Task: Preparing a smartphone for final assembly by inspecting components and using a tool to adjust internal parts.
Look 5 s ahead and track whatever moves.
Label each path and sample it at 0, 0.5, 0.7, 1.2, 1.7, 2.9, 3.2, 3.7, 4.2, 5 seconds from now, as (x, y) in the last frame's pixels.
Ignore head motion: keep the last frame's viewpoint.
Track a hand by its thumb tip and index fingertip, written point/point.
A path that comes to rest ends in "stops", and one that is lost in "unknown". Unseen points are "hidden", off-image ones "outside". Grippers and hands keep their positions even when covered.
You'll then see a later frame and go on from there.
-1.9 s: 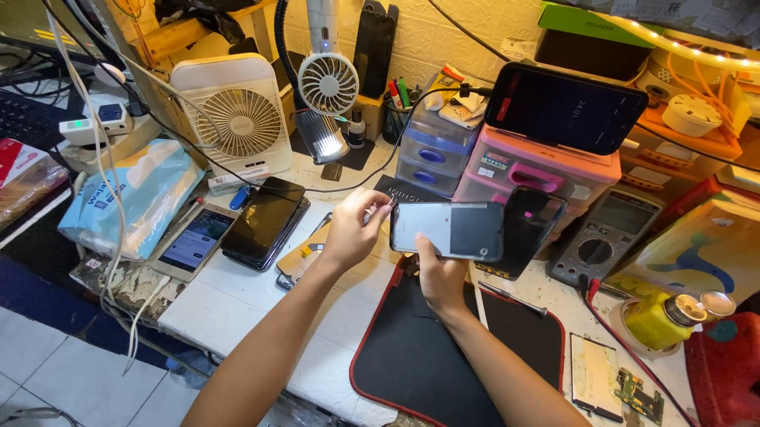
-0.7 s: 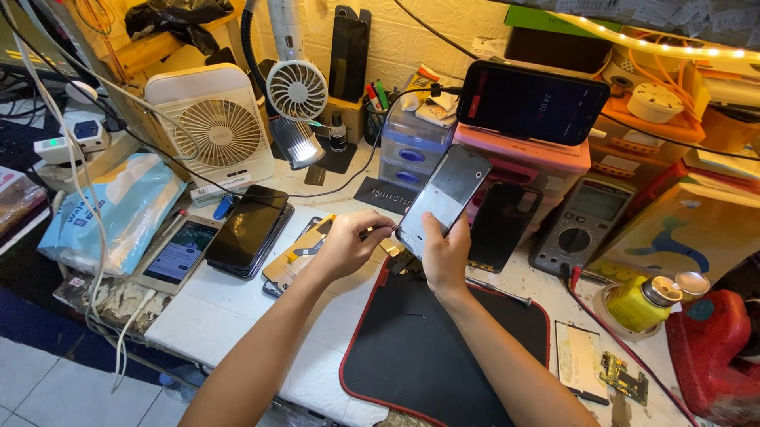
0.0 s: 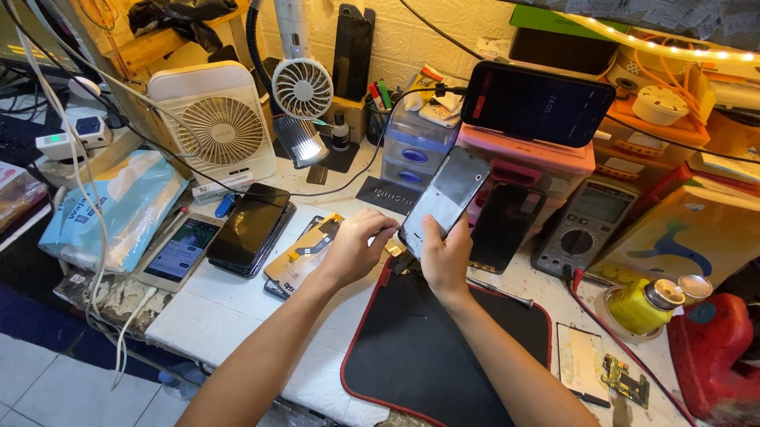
gray and black smartphone frame: (444, 202) (438, 208) (406, 226) (390, 236) (384, 243) (387, 241) (394, 216) (432, 212) (457, 207) (458, 209)
metal tweezers: (376, 223) (372, 219) (370, 217) (357, 210) (353, 210) (324, 267) (317, 281) (373, 259) (379, 221) (379, 219)
left hand: (391, 231)/(399, 228) (390, 229)/(397, 227) (378, 214)/(384, 212) (366, 207)/(376, 203) (362, 204)/(371, 202) (373, 208)/(360, 178) (359, 204)/(339, 181) (403, 225)/(389, 197) (387, 221)/(396, 207) (385, 217)/(397, 207)
right hand: (428, 216)/(440, 200) (424, 223)/(434, 207) (398, 241)/(406, 224) (383, 251)/(386, 237) (379, 262)/(383, 241) (380, 257)/(387, 252) (405, 227)/(439, 206) (419, 207)/(461, 199) (444, 198)/(480, 197) (432, 184)/(474, 196)

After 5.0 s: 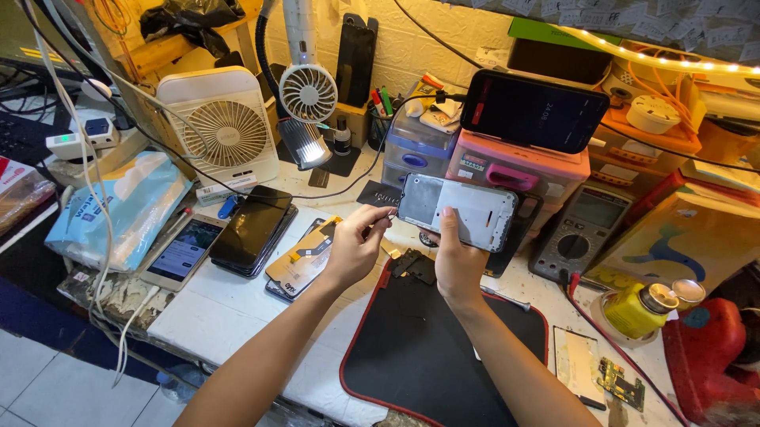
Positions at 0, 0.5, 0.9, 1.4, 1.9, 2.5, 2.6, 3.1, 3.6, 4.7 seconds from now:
gray and black smartphone frame: (456, 212) (447, 216) (439, 222) (440, 221) (436, 222) (441, 219) (441, 219) (443, 210) (445, 210) (432, 224)
left hand: (385, 220)/(397, 210) (380, 218)/(391, 208) (376, 214)/(386, 203) (376, 212)/(385, 201) (373, 211)/(383, 199) (377, 213)/(387, 202) (377, 214)/(386, 202) (369, 209)/(380, 194) (374, 210)/(381, 194) (368, 209)/(375, 199)
right hand: (432, 187)/(472, 200) (426, 195)/(462, 205) (425, 215)/(456, 209) (436, 220)/(459, 212) (424, 220)/(440, 214) (428, 211)/(453, 207) (428, 213)/(453, 206) (445, 209)/(457, 196) (445, 210)/(465, 193) (419, 224)/(453, 214)

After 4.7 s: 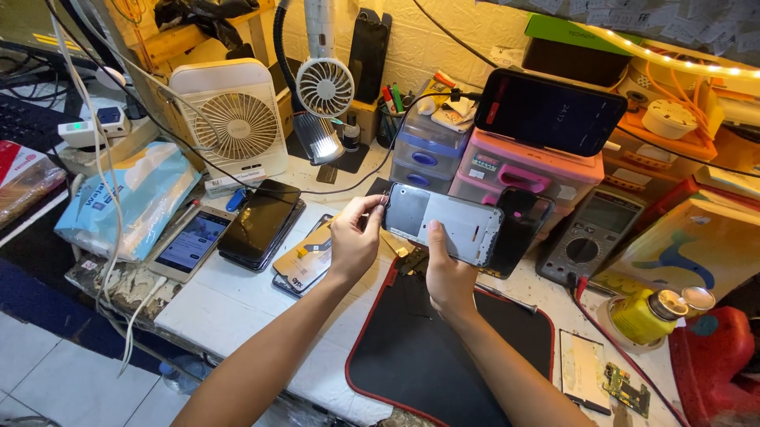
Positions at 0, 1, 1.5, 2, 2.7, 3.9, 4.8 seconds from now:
gray and black smartphone frame: (442, 224) (447, 218) (448, 215) (442, 214) (447, 215) (434, 222) (481, 324)
metal tweezers: hidden hidden hidden hidden (376, 235) (376, 250) (403, 267)
left hand: (378, 207)/(386, 197) (382, 206)/(390, 195) (381, 205)/(389, 195) (374, 201)/(382, 193) (379, 201)/(387, 192) (383, 204)/(384, 193) (438, 253)/(445, 246)
right hand: (429, 224)/(463, 215) (434, 214)/(473, 207) (441, 211)/(477, 198) (446, 212)/(455, 199) (452, 210)/(459, 204) (401, 235)/(412, 234) (485, 311)/(469, 300)

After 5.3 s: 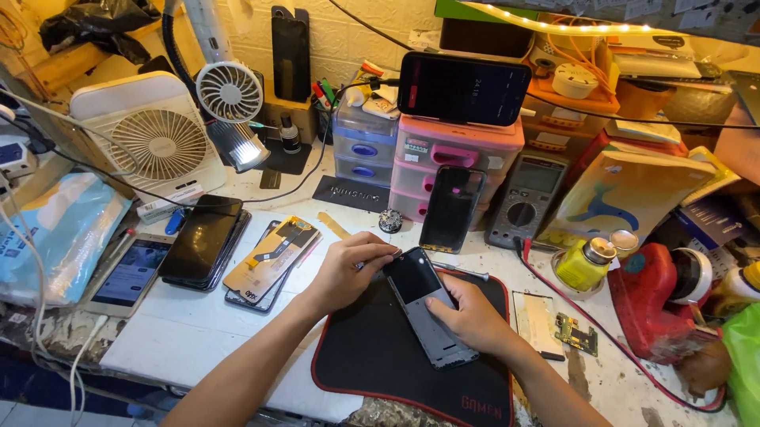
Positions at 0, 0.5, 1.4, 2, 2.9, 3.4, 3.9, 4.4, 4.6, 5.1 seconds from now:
gray and black smartphone frame: (429, 307) (428, 307) (430, 313) (428, 312) (430, 302) (401, 301) (354, 261) (437, 307) (435, 313) (434, 313)
metal tweezers: (366, 263) (367, 265) (372, 264) hidden hidden (342, 271) stops
flat white pry tool: (444, 298) (444, 298) (444, 298) (444, 298) (444, 298) (444, 298) (439, 258) (445, 302) (447, 318) (447, 318)
left hand: (390, 258)/(397, 250) (392, 260)/(401, 250) (394, 262)/(399, 261) (392, 254)/(398, 256) (344, 244)/(330, 251) (392, 232)/(429, 234) (317, 204)/(365, 197) (435, 233)/(454, 242) (430, 240)/(452, 249) (431, 246)/(457, 256)
right hand: (426, 298)/(421, 299) (424, 299)/(416, 294) (424, 310)/(417, 305) (427, 306)/(416, 296) (430, 295)/(422, 288) (412, 309)/(400, 300) (446, 276)/(430, 260) (467, 274)/(483, 226) (460, 280)/(467, 233) (458, 277)/(467, 237)

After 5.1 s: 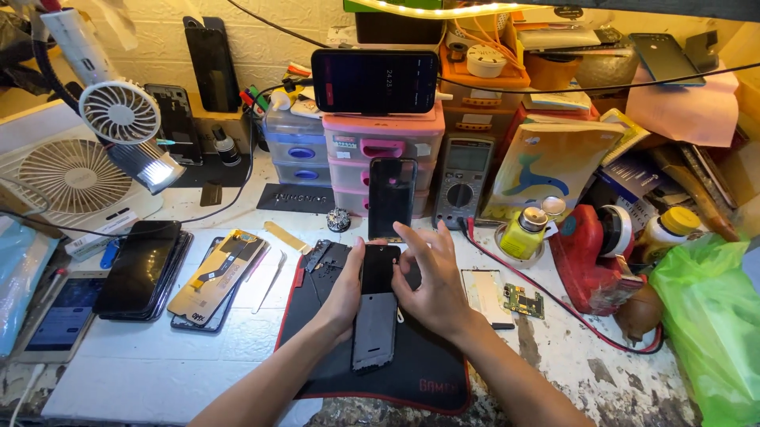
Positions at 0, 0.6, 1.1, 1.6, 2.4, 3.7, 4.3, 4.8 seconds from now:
gray and black smartphone frame: (376, 306) (368, 296) (371, 301) (344, 269) (385, 231) (388, 235) stops
left hand: (364, 241)/(394, 247) (338, 227)/(378, 230) (356, 236)/(389, 241) (300, 222)/(327, 221) (378, 259)/(376, 244) (374, 254)/(379, 237) stops
right hand: (395, 268)/(392, 227) (399, 266)/(396, 229) (395, 267)/(400, 212) (341, 332)/(353, 279) (404, 264)/(417, 206) (398, 249)/(401, 237) stops

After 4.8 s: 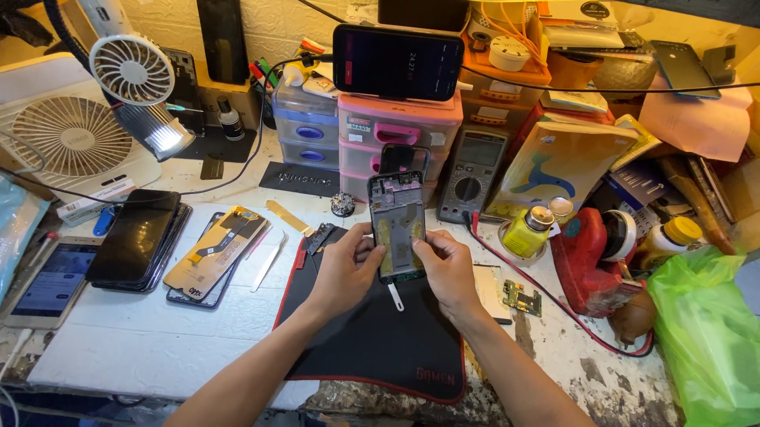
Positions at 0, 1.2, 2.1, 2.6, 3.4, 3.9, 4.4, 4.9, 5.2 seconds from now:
gray and black smartphone frame: (398, 227) (396, 224) (394, 223) (367, 216) (353, 240) (351, 238) (348, 236) (351, 236) (344, 232)
left hand: (380, 248)/(386, 228) (379, 247)/(384, 229) (380, 244)/(385, 228) (353, 225)/(357, 199) (319, 212)/(387, 217) (314, 215)/(379, 216) (308, 218)/(376, 213) (309, 219)/(373, 207) (306, 211)/(370, 203)
right hand: (408, 240)/(405, 232) (415, 239)/(407, 225) (413, 241)/(406, 221) (415, 236)/(413, 228) (395, 269)/(392, 235) (354, 301)/(345, 261) (357, 288)/(347, 245) (346, 282)/(354, 236) (358, 267)/(361, 222)

